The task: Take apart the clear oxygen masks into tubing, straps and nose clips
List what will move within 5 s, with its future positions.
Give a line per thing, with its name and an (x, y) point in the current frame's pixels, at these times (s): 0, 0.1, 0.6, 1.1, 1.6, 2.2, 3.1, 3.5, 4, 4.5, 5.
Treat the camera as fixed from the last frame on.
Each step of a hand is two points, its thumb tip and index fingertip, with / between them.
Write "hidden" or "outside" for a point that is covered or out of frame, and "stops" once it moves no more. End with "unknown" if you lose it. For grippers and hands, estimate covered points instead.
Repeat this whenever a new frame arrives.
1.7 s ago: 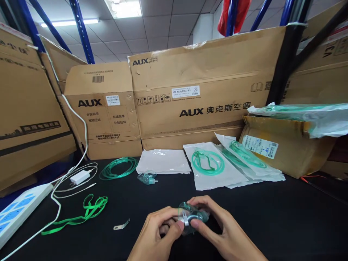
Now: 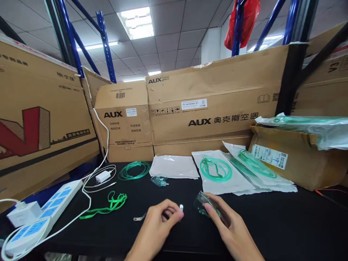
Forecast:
clear oxygen mask: (206, 204) (202, 205) (199, 210) (179, 205) (163, 180) (164, 181) stops
metal nose clip: (181, 208) (169, 217) (143, 213) (140, 213) stops
white and clear pouch: (217, 173) (217, 173) (217, 173) (217, 173) (217, 173) (217, 173) (213, 166) (210, 164) (209, 173) (173, 162) (176, 165)
coiled green tubing: (216, 169) (216, 169) (216, 169) (216, 169) (216, 169) (216, 169) (216, 169) (214, 169) (213, 169) (235, 210) (219, 222)
clear oxygen mask: hidden hidden hidden hidden hidden hidden hidden hidden (200, 165) (226, 198) (225, 203)
green elastic strap: hidden hidden hidden hidden hidden hidden hidden hidden (205, 169) (229, 203) (216, 210)
left hand: (182, 210)/(181, 214) (171, 209)/(172, 208) (145, 213)/(148, 212) (158, 187)/(162, 178) (158, 179)/(160, 172) (192, 187)/(194, 182) (226, 179)/(224, 174) (223, 166)/(218, 161) (187, 152)/(184, 152) (157, 154)/(154, 153) (168, 165)/(168, 160)
right hand: (205, 203)/(200, 194) (203, 204)/(198, 196) (199, 210)/(196, 200) (186, 212)/(176, 201) (166, 186)/(165, 179) (216, 201)/(213, 201) (219, 186)/(217, 176) (216, 175)/(214, 169) (235, 183)/(226, 178) (257, 239)/(239, 229) (210, 249)/(200, 231)

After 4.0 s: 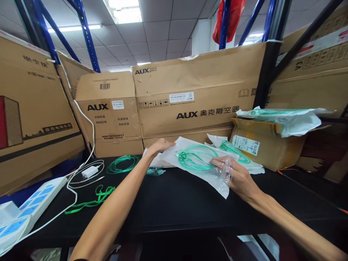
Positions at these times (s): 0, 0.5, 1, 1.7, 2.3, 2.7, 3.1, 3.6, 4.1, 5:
white and clear pouch: (193, 161) (162, 154) (165, 156) stops
coiled green tubing: (197, 157) (213, 190) (200, 201) (200, 205) (190, 196) (194, 203) (191, 236) (157, 230) (126, 163) (126, 162)
clear oxygen mask: (186, 154) (206, 181) (205, 184) (204, 184) (210, 196) (205, 220) (208, 213) (211, 205) (214, 195) (188, 200)
green elastic strap: (191, 158) (209, 186) (198, 192) (199, 202) (197, 193) (184, 204) (191, 198) (199, 191) (210, 181) (173, 188)
left hand: (175, 144)/(172, 143) (146, 147)/(144, 146) (157, 157)/(157, 152) (179, 160)/(177, 158) (195, 217)/(196, 216) (201, 233)/(195, 216) outside (132, 239)/(144, 237) (130, 161)/(130, 158) (179, 201)/(183, 193)
right hand: (215, 168)/(208, 164) (227, 210)/(215, 205) (189, 222)/(183, 210) (222, 186)/(209, 186) (219, 200)/(201, 196) (212, 229)/(198, 212) unknown

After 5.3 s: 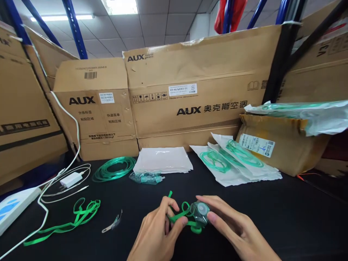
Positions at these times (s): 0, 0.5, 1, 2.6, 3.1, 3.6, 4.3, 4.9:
clear oxygen mask: (200, 213) (203, 223) (214, 226) hidden (205, 214) (202, 218) (194, 216) (195, 226)
green elastic strap: (182, 213) (186, 219) (192, 226) (71, 201) (85, 209) stops
metal nose clip: hidden hidden hidden hidden hidden (197, 208) (185, 216) (188, 228)
left hand: (180, 217)/(180, 215) (186, 228)/(187, 222) (178, 227)/(179, 244) (84, 177)/(87, 178) (140, 194)/(144, 183) (197, 220)/(189, 219) (186, 216)/(189, 219) (183, 227)/(184, 220)
right hand: (204, 211)/(195, 201) (201, 236)/(196, 211) (211, 238)/(202, 213) unknown

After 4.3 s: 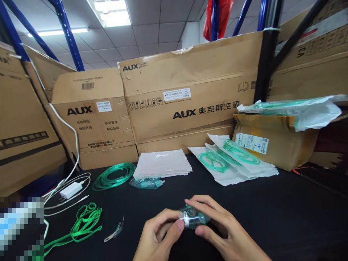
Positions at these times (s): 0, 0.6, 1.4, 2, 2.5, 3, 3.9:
clear oxygen mask: (194, 217) (196, 228) (195, 223) (190, 219) (186, 216) (163, 185) (152, 183)
metal nose clip: (186, 219) (190, 230) (190, 222) (190, 223) (119, 222) (118, 222) (116, 222)
left hand: (186, 218)/(190, 221) (184, 229)/(185, 223) (189, 228)/(192, 231) (178, 226)/(185, 228) (116, 227)/(122, 227) (141, 186)/(137, 173) (138, 182)/(135, 174)
right hand: (192, 226)/(184, 202) (195, 232)/(184, 219) (193, 222)/(180, 214) unknown

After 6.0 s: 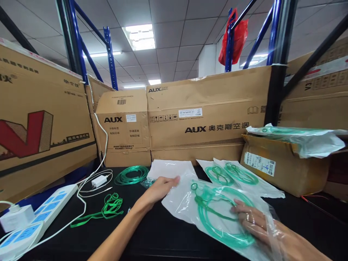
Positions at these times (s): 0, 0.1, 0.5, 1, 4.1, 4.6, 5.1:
white and clear pouch: (209, 212) (207, 209) (167, 167) (176, 169) (173, 169) stops
coiled green tubing: (226, 216) (221, 214) (231, 222) (187, 221) (136, 172) stops
clear oxygen mask: (208, 194) (203, 194) (231, 205) (203, 206) (201, 225) (204, 227) (208, 229)
green elastic strap: (209, 207) (206, 206) (224, 211) (186, 209) (188, 213) (189, 219) (192, 226)
left hand: (179, 176)/(179, 190) (178, 179)/(175, 185) (151, 160)/(149, 160) (166, 166)/(165, 161) (146, 181)/(147, 174) (193, 222)/(193, 237) (194, 232)/(190, 248)
right hand: (253, 229)/(233, 219) (249, 230)/(230, 220) (254, 243)/(234, 231) (170, 247)/(172, 227) (203, 234)/(196, 218) unknown

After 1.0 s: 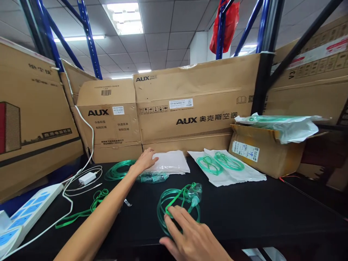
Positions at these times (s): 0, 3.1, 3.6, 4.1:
coiled green tubing: (177, 210) (125, 167) stops
clear oxygen mask: (193, 194) (191, 212) (194, 213) (197, 215)
green elastic strap: (177, 198) (178, 202) (180, 207) (182, 213)
left hand: (157, 159)/(157, 153) (136, 174)/(138, 168) (184, 209)/(184, 223) (184, 219)/(180, 233)
right hand: (161, 236)/(163, 217) (193, 219)/(186, 206) unknown

